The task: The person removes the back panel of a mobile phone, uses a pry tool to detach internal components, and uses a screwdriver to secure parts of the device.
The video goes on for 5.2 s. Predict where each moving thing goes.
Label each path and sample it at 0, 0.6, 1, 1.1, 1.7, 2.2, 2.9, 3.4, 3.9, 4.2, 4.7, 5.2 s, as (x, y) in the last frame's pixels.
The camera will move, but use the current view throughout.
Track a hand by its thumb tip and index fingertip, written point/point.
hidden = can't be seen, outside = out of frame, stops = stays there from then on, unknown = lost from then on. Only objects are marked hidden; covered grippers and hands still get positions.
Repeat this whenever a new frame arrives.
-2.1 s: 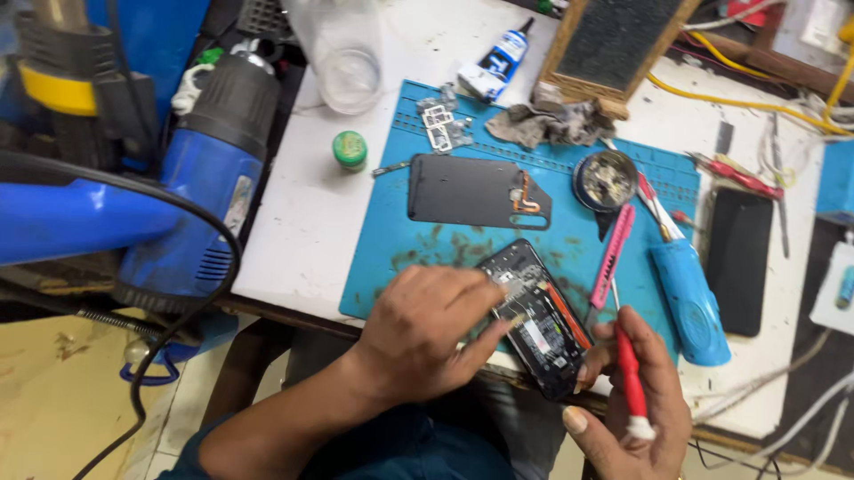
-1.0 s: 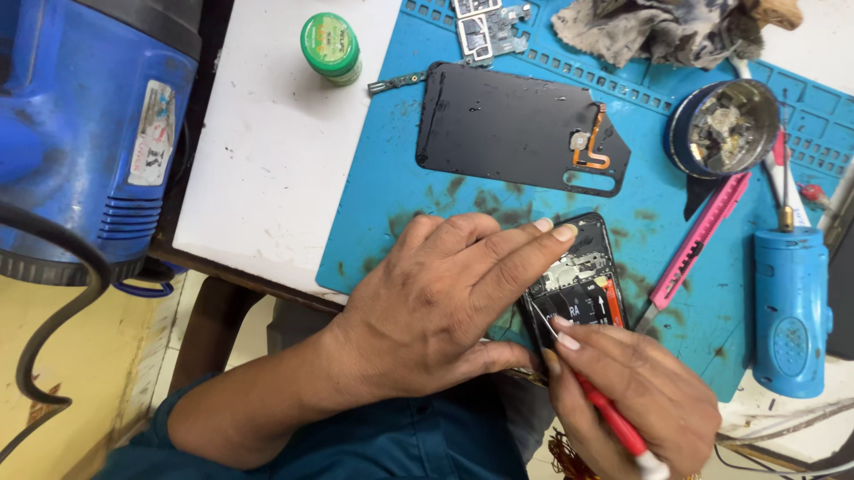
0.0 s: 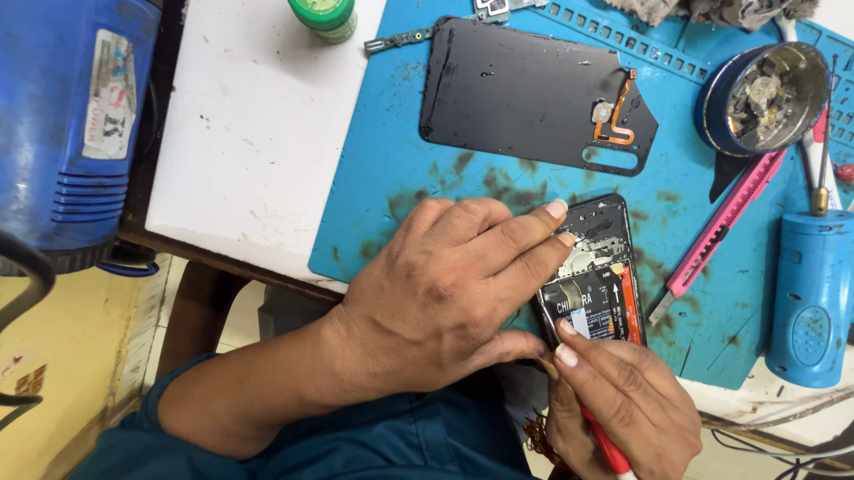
opened black phone with exposed battery: (594, 284) (593, 290) (593, 302) (594, 305) (601, 320) (587, 295) (564, 292) (554, 301) (550, 296) stops
red screwdriver with white cap: (596, 424) (606, 413) (647, 425) (646, 426) (684, 437) (755, 242) (780, 256) stops
pink utility knife: (723, 224) (723, 224) (723, 224) (723, 224) (723, 224) (723, 224) (837, 331) (794, 389) (759, 300) (752, 288) (729, 369) (746, 317)
left hand: (541, 361)/(565, 237) (545, 367)/(564, 242) (560, 345)/(562, 258) (557, 331)/(561, 262) (524, 338)/(570, 256) (599, 425)/(635, 380) (538, 380)/(532, 280) (509, 367)/(538, 283) (518, 352)/(532, 282) (522, 342)/(528, 284) (515, 340)/(522, 282) (520, 346)/(527, 281)
right hand: (541, 354)/(564, 344) (568, 356)/(589, 353) (609, 374)/(635, 375) (613, 379)/(638, 378) (651, 396)/(663, 391) (755, 279)/(796, 282) (811, 350)/(823, 329) (732, 329)/(773, 308) (670, 293)/(666, 264) (656, 293)/(646, 260) (654, 325)/(638, 294) (653, 292)/(656, 265)

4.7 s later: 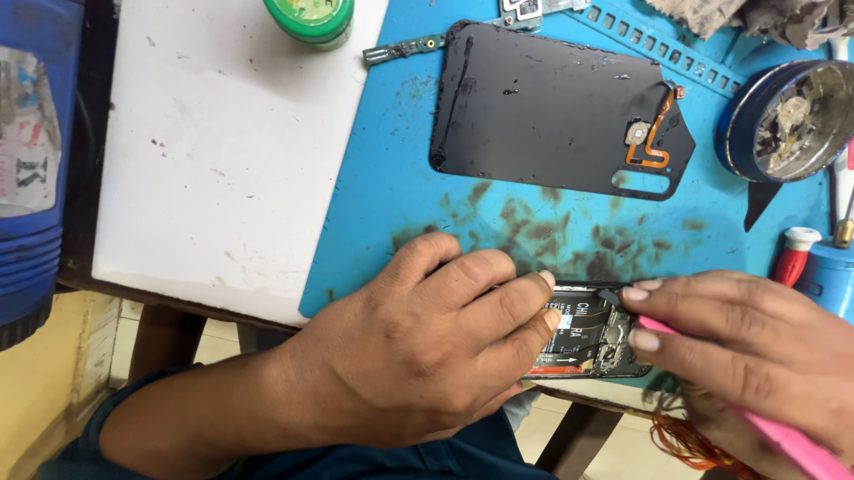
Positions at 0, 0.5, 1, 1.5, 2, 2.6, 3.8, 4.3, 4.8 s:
opened black phone with exposed battery: (563, 331) (565, 331) (563, 332) (564, 333) (561, 332) (563, 339) (574, 347) (570, 344) (578, 347)
pink utility knife: (754, 416) (777, 362) (764, 367) (782, 335) (769, 377) (705, 259) (713, 242) (681, 250) (819, 316)
left hand: (528, 388)/(538, 323) (532, 391)/(542, 319) (531, 390)/(539, 321) (533, 387)/(541, 317) (534, 383)/(542, 318) (533, 392)/(529, 344) (530, 383)/(502, 367) (533, 380)/(503, 361) (530, 394)/(510, 369)
right hand: (670, 356)/(657, 324) (672, 320)/(680, 296) (655, 336)/(653, 300) (674, 323)/(669, 293) (658, 338)/(665, 314) (699, 277)/(704, 233) (655, 271)/(683, 242) (686, 267)/(689, 231) (769, 313)/(762, 277)

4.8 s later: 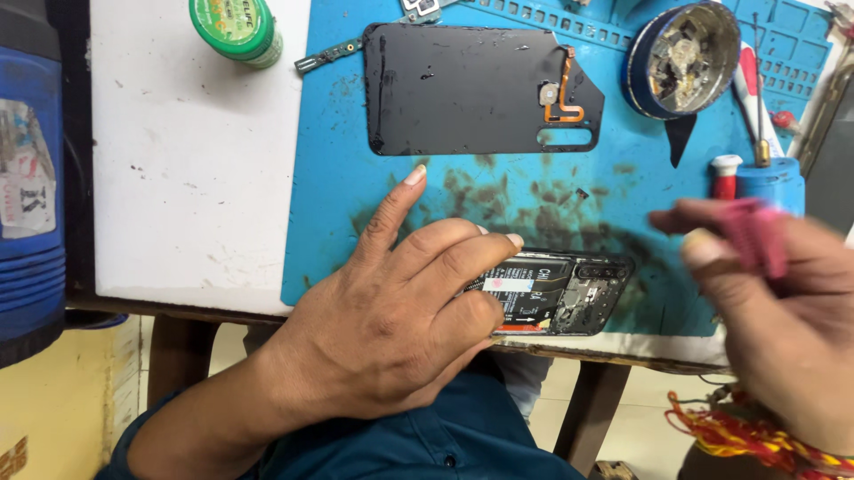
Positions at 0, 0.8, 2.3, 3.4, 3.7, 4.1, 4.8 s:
opened black phone with exposed battery: (534, 292) (565, 288) (574, 292) (577, 298) (577, 305) (580, 302) (558, 288)
red screwdriver with white cap: (725, 184) (725, 184) (725, 184) (724, 168) (785, 213) (845, 383) (711, 408)
pink utility knife: (754, 235) (687, 373) outside outside stops
left hand: (498, 342)/(476, 321) (522, 322)/(530, 303) (507, 313)/(524, 297) (505, 317)/(523, 301) (516, 321)/(522, 302) stops
right hand: (709, 239)/(700, 210) (643, 316)/(674, 296) outside (704, 195)/(747, 173) (752, 226)/(790, 207) (771, 331)/(792, 332) (664, 362)/(697, 366)

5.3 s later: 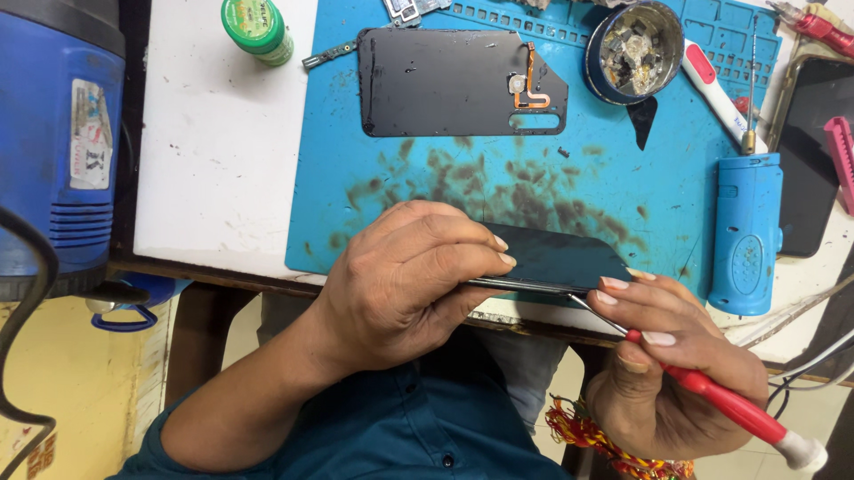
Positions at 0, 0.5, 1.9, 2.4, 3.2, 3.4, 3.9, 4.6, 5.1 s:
opened black phone with exposed battery: (536, 263) (536, 262) (530, 245) (532, 249) (535, 250) (538, 248) (536, 241) (536, 233) (535, 231)
red screwdriver with white cap: (694, 381) (697, 381) (766, 366) (752, 357) (679, 202) stops
left hand: (501, 293)/(500, 263) (501, 289)/(502, 262) (515, 237)/(497, 198) (530, 278)/(523, 214) (541, 323)/(545, 192) (543, 319)/(537, 189) (547, 297)/(532, 193) (561, 283)/(521, 197) (558, 279)/(521, 197)
right hand: (638, 331)/(670, 338) (638, 329)/(671, 339) (758, 351)/(755, 329) (743, 343)/(722, 320) (659, 228)/(719, 207) (662, 231)/(720, 222) (647, 240)/(707, 221) (638, 261)/(696, 241) (636, 255)/(693, 237)

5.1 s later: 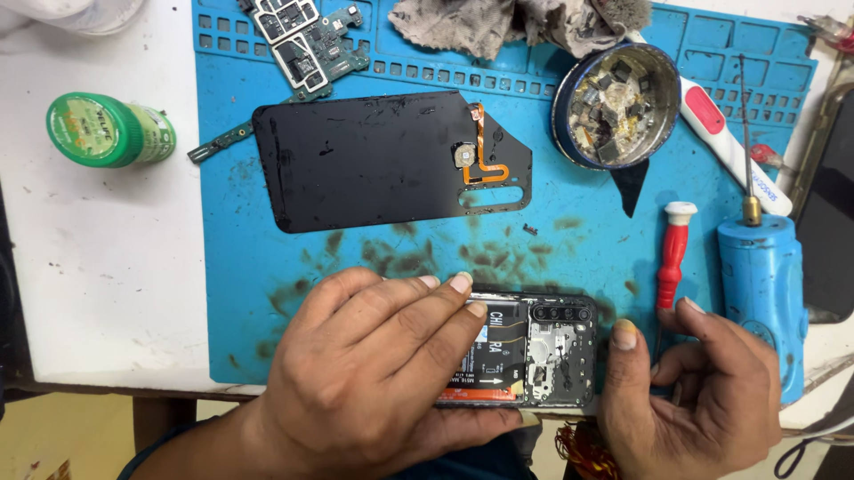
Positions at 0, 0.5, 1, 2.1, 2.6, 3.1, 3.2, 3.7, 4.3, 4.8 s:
opened black phone with exposed battery: (488, 349) (497, 353) (495, 379) (498, 369) (494, 375) (486, 375) (485, 361) (478, 327) (483, 347) (489, 362)
metallic red precision screwdriver: outside outside outside outside outside outside outside outside (703, 419) (688, 404)
left hand: (517, 413)/(471, 305) (504, 420)/(493, 307) (501, 452)/(498, 328) (500, 444)/(499, 324) (499, 444)/(499, 329) (494, 441)/(496, 325) (491, 427)/(493, 317) (466, 386)/(463, 285) (469, 405)/(487, 347) (493, 415)/(500, 288)
right hand: (625, 322)/(693, 306) (644, 317)/(705, 312) (776, 347)/(812, 331) outside (651, 296)/(678, 276) outside outside outside (674, 392)/(700, 367) (646, 352)/(804, 411)

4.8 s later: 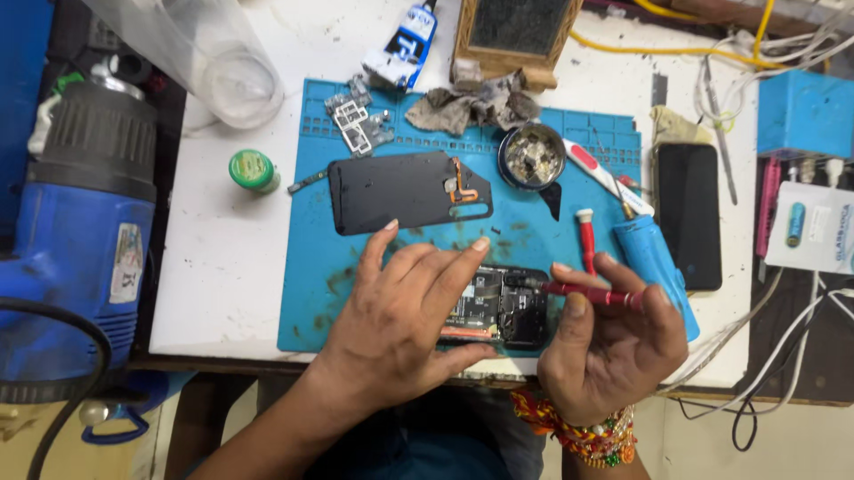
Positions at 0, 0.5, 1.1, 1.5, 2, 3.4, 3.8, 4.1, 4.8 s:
opened black phone with exposed battery: (480, 304) (480, 304) (475, 306) (473, 305) (469, 312) (452, 312) (450, 307) (466, 303) (462, 310)
metallic red precision screwdriver: (595, 295) (571, 280) (548, 266) (552, 247) hidden (544, 274) (559, 261) (570, 252) (599, 251)
left hand: (490, 360)/(479, 242) (489, 358)/(479, 242) (492, 359)/(480, 242) (492, 355)/(487, 249) (490, 351)/(489, 246) (475, 312)/(477, 250) (473, 307)/(469, 246) (486, 301)/(485, 241) (501, 272)/(490, 264)
right hand: (580, 297)/(654, 287) (561, 286)/(626, 277) (532, 271)/(555, 247) (540, 260)/(561, 228) (522, 261)/(531, 223) (541, 272)/(549, 240) (540, 268)/(555, 239) (549, 266)/(577, 231) (626, 255)/(675, 241)

